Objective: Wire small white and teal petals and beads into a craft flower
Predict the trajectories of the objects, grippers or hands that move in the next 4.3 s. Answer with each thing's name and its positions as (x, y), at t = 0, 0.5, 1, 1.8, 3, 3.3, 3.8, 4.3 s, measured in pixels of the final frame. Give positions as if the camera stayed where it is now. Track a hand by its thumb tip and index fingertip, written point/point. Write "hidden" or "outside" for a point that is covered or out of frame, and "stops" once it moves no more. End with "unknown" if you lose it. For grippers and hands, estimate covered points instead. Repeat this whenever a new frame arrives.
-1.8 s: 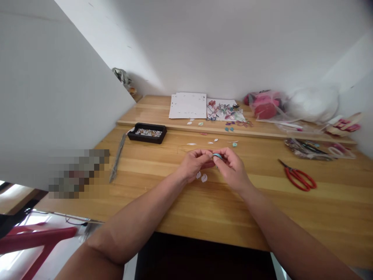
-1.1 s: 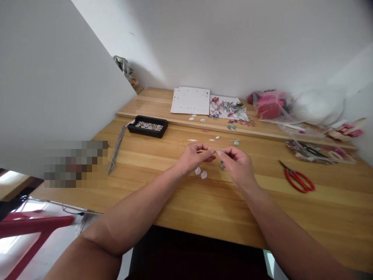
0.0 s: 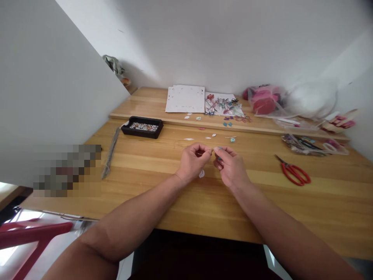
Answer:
left hand: (212, 150)/(210, 153) (210, 149)/(208, 152) (212, 148)/(210, 151) (213, 148)/(209, 152) (211, 149)/(206, 153) (209, 146)/(208, 152) (202, 142)/(207, 147) (205, 139)/(206, 149)

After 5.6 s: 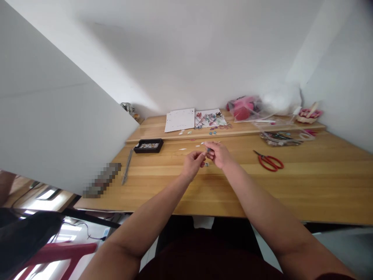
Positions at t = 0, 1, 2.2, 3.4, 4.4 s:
left hand: (207, 152)/(206, 156) (206, 161)/(206, 163) (211, 200)/(211, 195) (209, 200)/(212, 198) (210, 201)/(212, 198)
right hand: (204, 143)/(209, 147) (207, 142)/(210, 145) (211, 142)/(210, 146) (214, 142)/(211, 142) (214, 143)/(211, 144)

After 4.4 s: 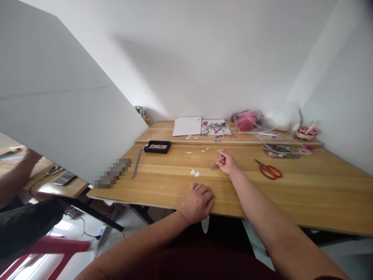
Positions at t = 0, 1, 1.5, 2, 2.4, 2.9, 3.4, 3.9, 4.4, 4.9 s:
wire strand with teal petals: (221, 157) (222, 157) (222, 158) (221, 158) (221, 158) (221, 157) (221, 157) (219, 157) (208, 153) (208, 138)
left hand: (213, 200)/(215, 198) (213, 200)/(215, 199) (213, 201)/(214, 199) (213, 201)/(215, 200) (213, 201)/(215, 200) (214, 201)/(215, 200) (214, 201)/(216, 201) (207, 174)/(210, 180) (200, 148)/(202, 147) (202, 130)/(205, 136)

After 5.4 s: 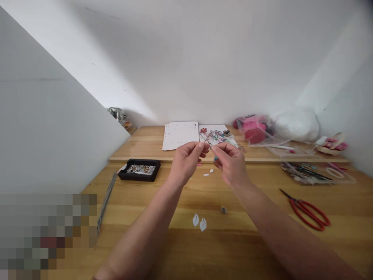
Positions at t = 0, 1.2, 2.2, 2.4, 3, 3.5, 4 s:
left hand: (203, 142)/(208, 147) (200, 143)/(208, 149) (207, 149)/(207, 152) stops

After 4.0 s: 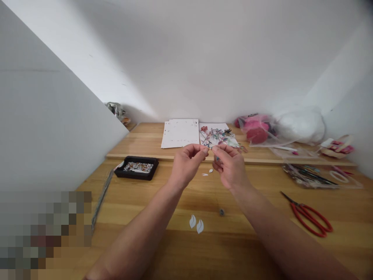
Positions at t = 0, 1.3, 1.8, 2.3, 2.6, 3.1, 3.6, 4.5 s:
left hand: (208, 148)/(207, 152) (208, 150)/(208, 149) (209, 149)/(206, 154) (204, 143)/(206, 151) (201, 143)/(206, 148) (207, 148)/(207, 150) (209, 151)/(206, 152) (207, 147)/(206, 152)

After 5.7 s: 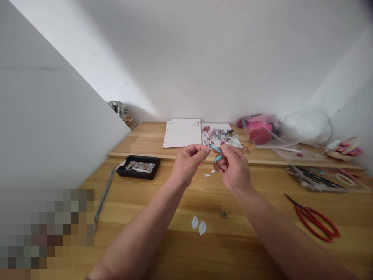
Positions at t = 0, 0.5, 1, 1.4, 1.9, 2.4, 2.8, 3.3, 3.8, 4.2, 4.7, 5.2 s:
wire strand with teal petals: (218, 154) (209, 147) (207, 145) (218, 161) (215, 153) (206, 145) (215, 160) (216, 154) (205, 145) (217, 161) (214, 151) (205, 145)
left hand: (211, 149)/(208, 153) (203, 143)/(201, 147) (201, 142)/(199, 146) (213, 157)/(210, 158) (209, 148)/(206, 151) (201, 141)/(198, 145) (211, 155)/(208, 156) (209, 148)/(206, 152) (200, 141)/(197, 144) (213, 154)/(209, 157) (207, 146)/(205, 150) (200, 140)/(197, 144)
right hand: (221, 144)/(219, 153) (203, 157)/(208, 162) (204, 162)/(205, 167) (222, 150)/(219, 151) (210, 153)/(214, 156) (202, 159)/(207, 165) (222, 149)/(221, 151) (212, 150)/(217, 154) (203, 158)/(209, 165) (223, 145)/(223, 149) (210, 153)/(215, 156) (203, 157)/(208, 164)

